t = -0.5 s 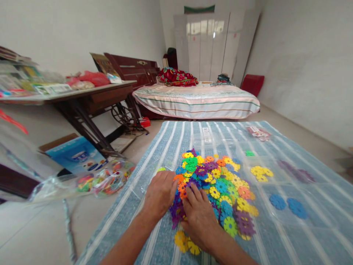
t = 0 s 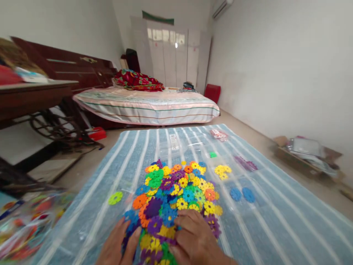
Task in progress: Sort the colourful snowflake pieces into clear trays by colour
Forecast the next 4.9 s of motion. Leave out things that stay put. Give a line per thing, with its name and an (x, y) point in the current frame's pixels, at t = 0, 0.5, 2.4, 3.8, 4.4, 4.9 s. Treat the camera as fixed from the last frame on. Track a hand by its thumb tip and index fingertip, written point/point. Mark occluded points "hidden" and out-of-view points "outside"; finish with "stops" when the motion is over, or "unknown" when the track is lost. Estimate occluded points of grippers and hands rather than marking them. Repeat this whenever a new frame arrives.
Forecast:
green snowflake piece: hidden hidden hidden hidden (171, 214) (171, 222)
left hand: (132, 245)/(137, 234) (147, 237)/(144, 220) (144, 238)/(137, 221) (149, 238)/(146, 219) (151, 240)/(149, 223) unknown
right hand: (168, 250)/(173, 245) (252, 158)/(256, 162) (252, 157)/(258, 159) (251, 155)/(254, 157) (171, 220)/(172, 211) (171, 225)/(172, 217)

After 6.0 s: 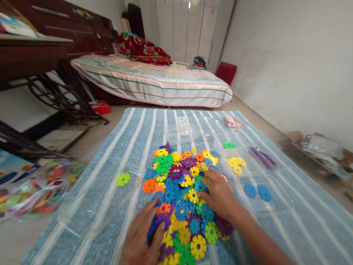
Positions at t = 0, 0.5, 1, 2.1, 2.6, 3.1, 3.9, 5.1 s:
small light blue snowflake piece: hidden (204, 165) (208, 134) stops
dark blue snowflake piece: (152, 229) (151, 229) (148, 222) (160, 202) (154, 204) (149, 204) hidden (150, 203)
left hand: (160, 224)/(159, 207) (159, 227)/(158, 211) (155, 216)/(153, 199) (168, 196)/(167, 185) (166, 198)/(167, 189) (158, 195)/(156, 185) (161, 194)/(161, 187) (161, 196)/(160, 189)
right hand: (201, 192)/(200, 184) (205, 165)/(206, 168) (212, 122)/(213, 124) (191, 211)/(192, 220) (191, 211)/(191, 221) (201, 200)/(199, 207) (187, 196)/(184, 190) (205, 163)/(209, 174)

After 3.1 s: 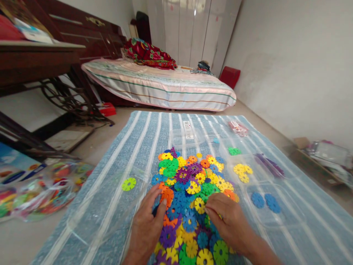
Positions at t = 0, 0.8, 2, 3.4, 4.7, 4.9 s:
left hand: (164, 201)/(162, 190) (168, 200)/(168, 192) (167, 202)/(166, 195) (170, 202)/(170, 196) stops
right hand: (209, 208)/(206, 216) (193, 203)/(190, 196) (213, 170)/(216, 181) (218, 190)/(217, 197) (219, 143)/(217, 146) (224, 126)/(223, 128)

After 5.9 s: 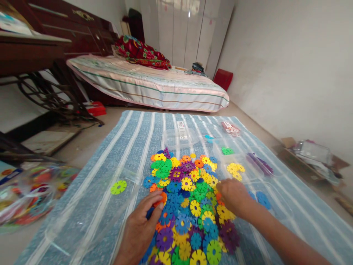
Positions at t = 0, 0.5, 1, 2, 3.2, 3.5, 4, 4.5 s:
orange snowflake piece: (219, 196) (185, 132) (182, 139) stops
right hand: (225, 194)/(221, 196) (199, 136)/(200, 139) (199, 184)/(196, 185) (224, 176)/(219, 176) (222, 193)/(217, 190) (234, 182)/(232, 180) (200, 190)/(201, 188) (210, 184)/(209, 192)

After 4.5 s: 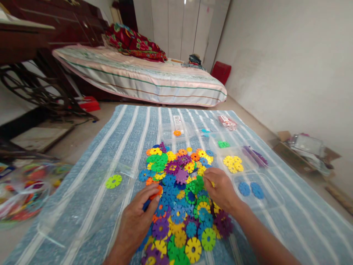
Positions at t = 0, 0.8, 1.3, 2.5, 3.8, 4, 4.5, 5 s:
green snowflake piece: (201, 180) (225, 139) (225, 139) (225, 139) (225, 139) (225, 139) hidden hidden
right hand: (205, 177)/(204, 184) (195, 192)/(195, 185) (199, 179)/(199, 185) (203, 168)/(202, 171) (201, 186)/(200, 194) (212, 163)/(212, 171) (200, 189)/(201, 187) (202, 182)/(203, 188)

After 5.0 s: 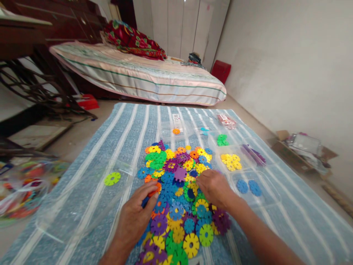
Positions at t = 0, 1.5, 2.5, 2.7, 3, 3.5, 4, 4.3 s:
purple square snowflake piece: (221, 220) (221, 220) (221, 220) (221, 220) (218, 219) (255, 150) hidden hidden
right hand: (199, 179)/(201, 186) (218, 164)/(218, 168) (210, 197)/(207, 199) (217, 208)/(213, 208) (220, 225)/(211, 216) (254, 156)/(253, 149) (243, 169)/(240, 168) (215, 220)/(210, 219)

